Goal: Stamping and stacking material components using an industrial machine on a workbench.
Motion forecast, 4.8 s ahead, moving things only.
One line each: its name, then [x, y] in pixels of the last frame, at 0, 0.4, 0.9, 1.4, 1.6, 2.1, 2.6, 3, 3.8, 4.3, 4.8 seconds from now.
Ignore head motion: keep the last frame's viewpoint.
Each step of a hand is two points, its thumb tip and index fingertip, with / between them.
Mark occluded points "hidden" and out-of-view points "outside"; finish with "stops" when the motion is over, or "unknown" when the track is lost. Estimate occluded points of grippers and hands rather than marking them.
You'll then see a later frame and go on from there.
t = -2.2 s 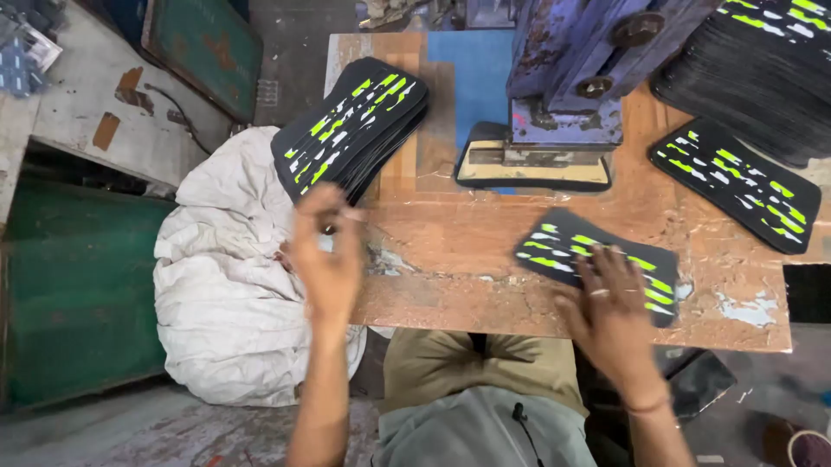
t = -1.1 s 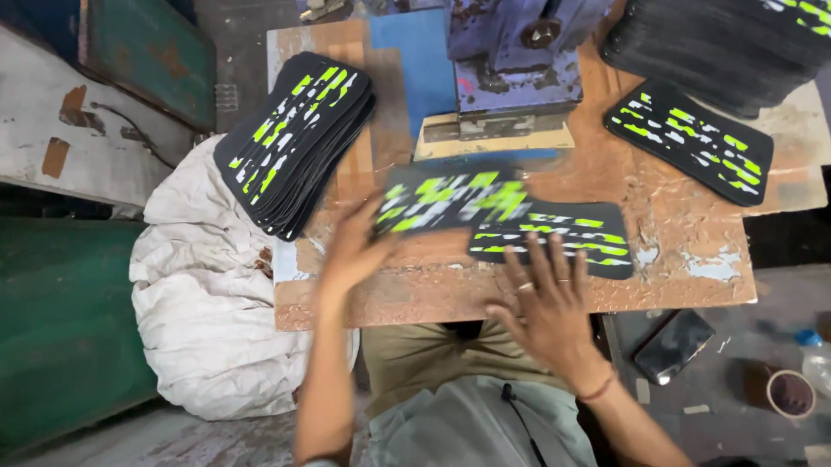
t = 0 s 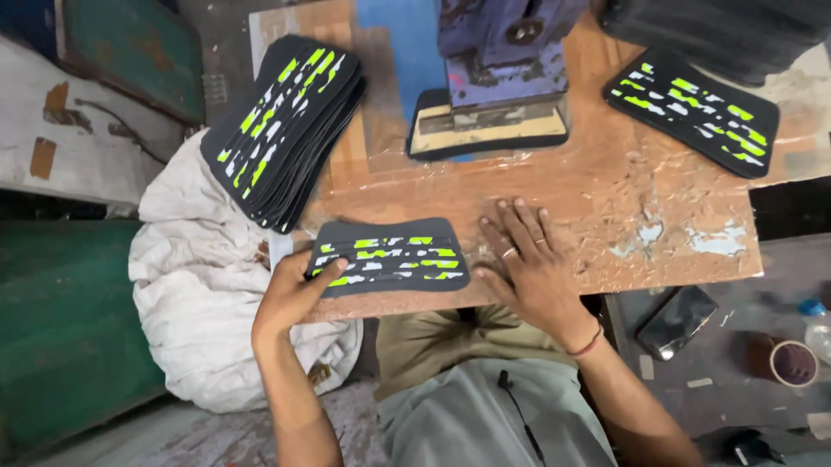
black panel with green and white print: [388, 258] [353, 233] [263, 112] [263, 112] [263, 112] [263, 112] [263, 112] [263, 112] hidden hidden hidden
black panel with green and white print: [487, 147] [487, 147] [487, 147] [487, 147] [487, 147] [480, 145] [385, 263] [384, 264] [266, 135] [262, 108] [262, 108]
black panel with green and white print: [691, 112] [691, 112] [645, 118] [534, 214] [536, 215] [532, 211] [482, 134] [475, 135] [481, 139] stops
black panel with green and white print: hidden hidden hidden [658, 137] [658, 137] [658, 137] [658, 137] [658, 137] [658, 137] [657, 148] [529, 214]
left hand: [343, 263]/[345, 262] [292, 248]/[287, 243] unknown
right hand: [477, 272]/[485, 219] [585, 180]/[615, 136] [626, 150]/[667, 115] [511, 261]/[530, 224] [520, 250]/[536, 221] [483, 286]/[497, 232] [426, 200]/[433, 141] [424, 214]/[428, 160] [571, 190]/[599, 162] [626, 192]/[635, 186] [503, 241]/[518, 210]

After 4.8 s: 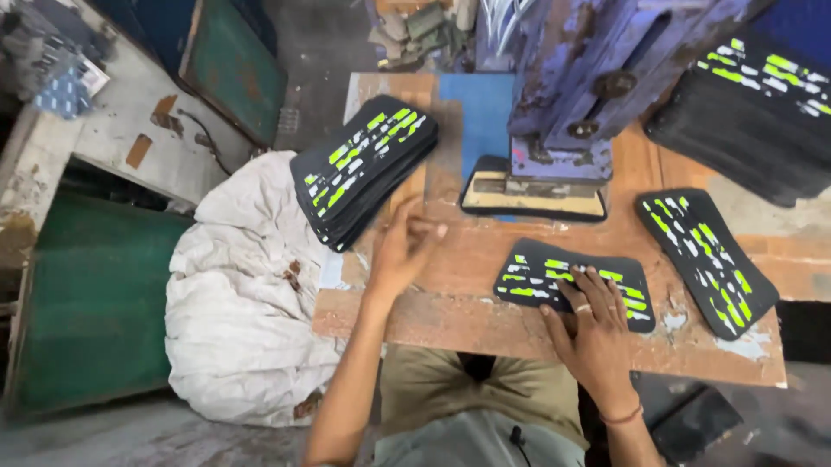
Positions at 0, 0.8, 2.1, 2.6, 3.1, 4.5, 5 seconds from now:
black panel with green and white print: [532, 210] [485, 255] [423, 295] [353, 153] stops
black panel with green and white print: [574, 284] [592, 283] [524, 212] [524, 212] [524, 212] [433, 281] [426, 284]
black panel with green and white print: [705, 262] [705, 262] [705, 262] [691, 216] [702, 220] [530, 214] [526, 219]
left hand: [442, 223]/[422, 191] [423, 288]/[419, 288] [379, 309]/[376, 307] [320, 188]/[282, 150] [434, 254]/[421, 222] [383, 284]/[383, 288] [376, 294]/[380, 287]
right hand: [544, 306]/[562, 279] [522, 335]/[552, 283] [514, 330]/[524, 292] [683, 255]/[705, 247] [690, 276]/[701, 263] [469, 264]/[486, 216] [499, 325]/[510, 279]

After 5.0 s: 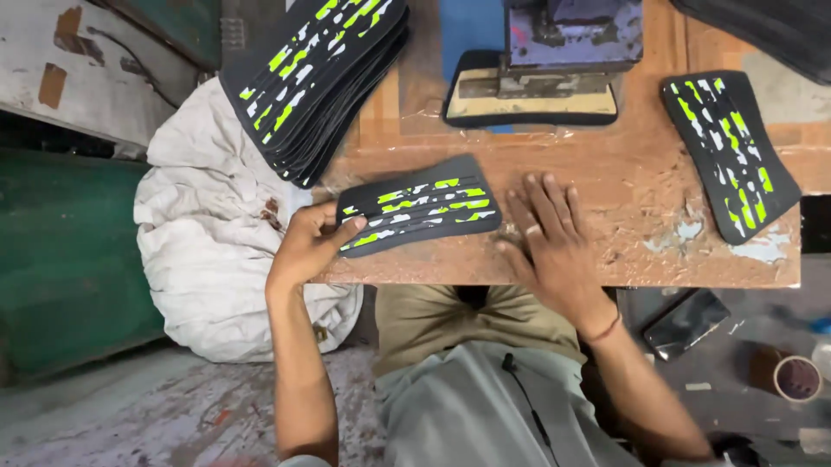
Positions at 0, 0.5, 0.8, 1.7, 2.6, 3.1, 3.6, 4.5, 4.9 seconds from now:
black panel with green and white print: [418, 206] [363, 123] [316, 64] [316, 64] [316, 64] [316, 64] [316, 64] hidden hidden
black panel with green and white print: [530, 117] [530, 117] [530, 117] [530, 117] [533, 115] [428, 233] [423, 234] [311, 35] [320, 57]
black panel with green and white print: [728, 156] [728, 156] [728, 156] [737, 65] [627, 194] [542, 111] [536, 115] stops
left hand: [362, 221]/[367, 213] [303, 167]/[294, 155] [293, 161]/[195, 117] unknown
right hand: [500, 245]/[513, 194] [510, 246]/[520, 200] [578, 218]/[601, 190] [713, 114]/[745, 102] [554, 256]/[577, 209] [478, 170]/[492, 109] [492, 226]/[503, 170] [516, 243]/[526, 200] [540, 240]/[544, 211]

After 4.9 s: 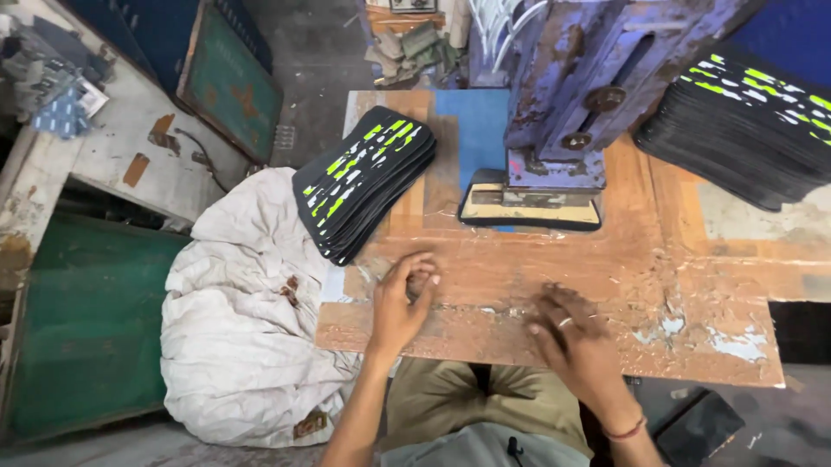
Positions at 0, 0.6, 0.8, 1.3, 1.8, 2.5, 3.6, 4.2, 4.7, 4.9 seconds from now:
black panel with green and white print: [528, 222] [528, 222] [528, 220] [497, 272] [367, 238] [353, 170] stops
stack of black printed panels: [750, 106] [750, 106] [750, 106] [750, 106] [730, 113] [739, 136] [743, 228] stops
black panel with green and white print: hidden hidden hidden hidden hidden hidden [653, 260] [527, 222] stops
left hand: [432, 276]/[425, 254] [448, 243]/[426, 210] [469, 224]/[450, 187] [435, 289]/[436, 253] [322, 264]/[317, 261] [442, 289]/[427, 263] [454, 297]/[442, 269] [445, 233]/[446, 191] [451, 226]/[456, 207] [452, 227]/[457, 205]
right hand: [534, 327]/[537, 301] [566, 315]/[573, 296] [565, 316]/[571, 295] [580, 315]/[590, 297] [772, 124]/[785, 139] [775, 154]/outside [643, 288]/[655, 260] [472, 268]/[492, 215] [469, 267]/[484, 217] [469, 266]/[484, 219]

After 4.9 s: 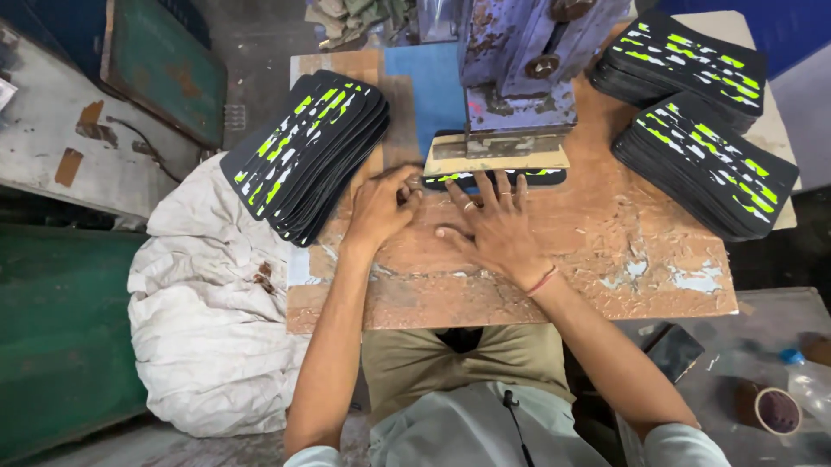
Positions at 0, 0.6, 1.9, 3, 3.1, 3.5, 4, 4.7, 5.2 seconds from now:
black panel with green and white print: [495, 178] [500, 182] [500, 182] [395, 282] [405, 278] [410, 280] [405, 277] [300, 142] [300, 142]
black panel with green and white print: [709, 156] [709, 156] [548, 245] [559, 194] [516, 169] [495, 182] stops
black panel with green and white print: hidden hidden [709, 157] [709, 157] [709, 157] [709, 157] [709, 157] [550, 253] [553, 251]
left hand: [419, 196]/[421, 173] [401, 252]/[394, 224] [404, 256]/[392, 234] [347, 295]/[346, 292] [359, 285]/[356, 286] [369, 280]/[371, 277] [365, 287]/[367, 282] [326, 224]/[305, 207] [404, 237]/[389, 210]
right hand: [440, 235]/[451, 184] [484, 290]/[491, 243] [525, 279]/[535, 251] [489, 246]/[518, 192] [463, 223]/[484, 168] [443, 238]/[452, 190] [489, 298]/[495, 253] [539, 281]/[554, 244] [520, 276]/[532, 247]

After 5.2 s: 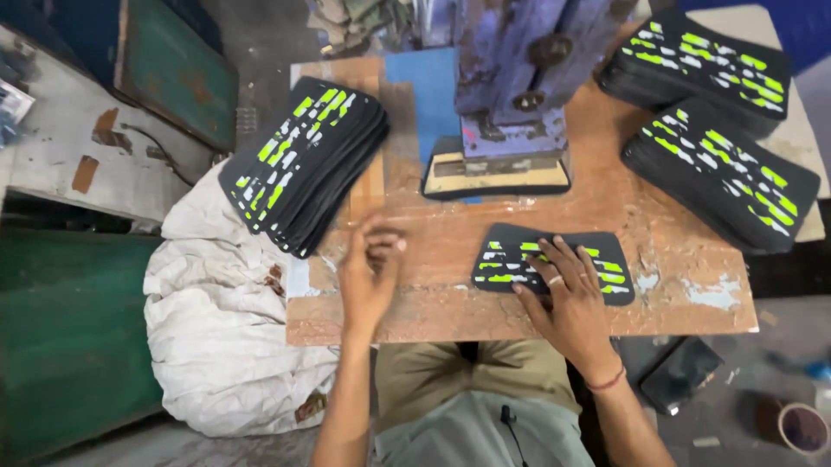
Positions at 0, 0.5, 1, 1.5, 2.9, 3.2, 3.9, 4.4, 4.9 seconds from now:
black panel with green and white print: [496, 191] [495, 184] [389, 289] [396, 287] [287, 155] stops
black panel with green and white print: [552, 263] [551, 265] [524, 187] [486, 193] [495, 194] [495, 194] [463, 212] [394, 286] [399, 279]
black panel with green and white print: [726, 166] [726, 166] [726, 166] [726, 166] [543, 265] [544, 261] [553, 262] [482, 193] [489, 192]
left hand: [399, 250]/[383, 221] [437, 197]/[429, 165] [344, 305]/[343, 303] [353, 295]/[353, 295] [399, 262]/[385, 236] [396, 262]/[381, 228] [408, 251]/[408, 212] [358, 301]/[355, 301] [360, 298]/[362, 292]
right hand: [517, 290]/[530, 259] [510, 302]/[524, 267] [461, 239]/[487, 184] [428, 248]/[439, 200] [520, 299]/[534, 258] [512, 293]/[525, 265] [491, 328]/[513, 274] [425, 253]/[435, 201] [476, 302]/[482, 255]

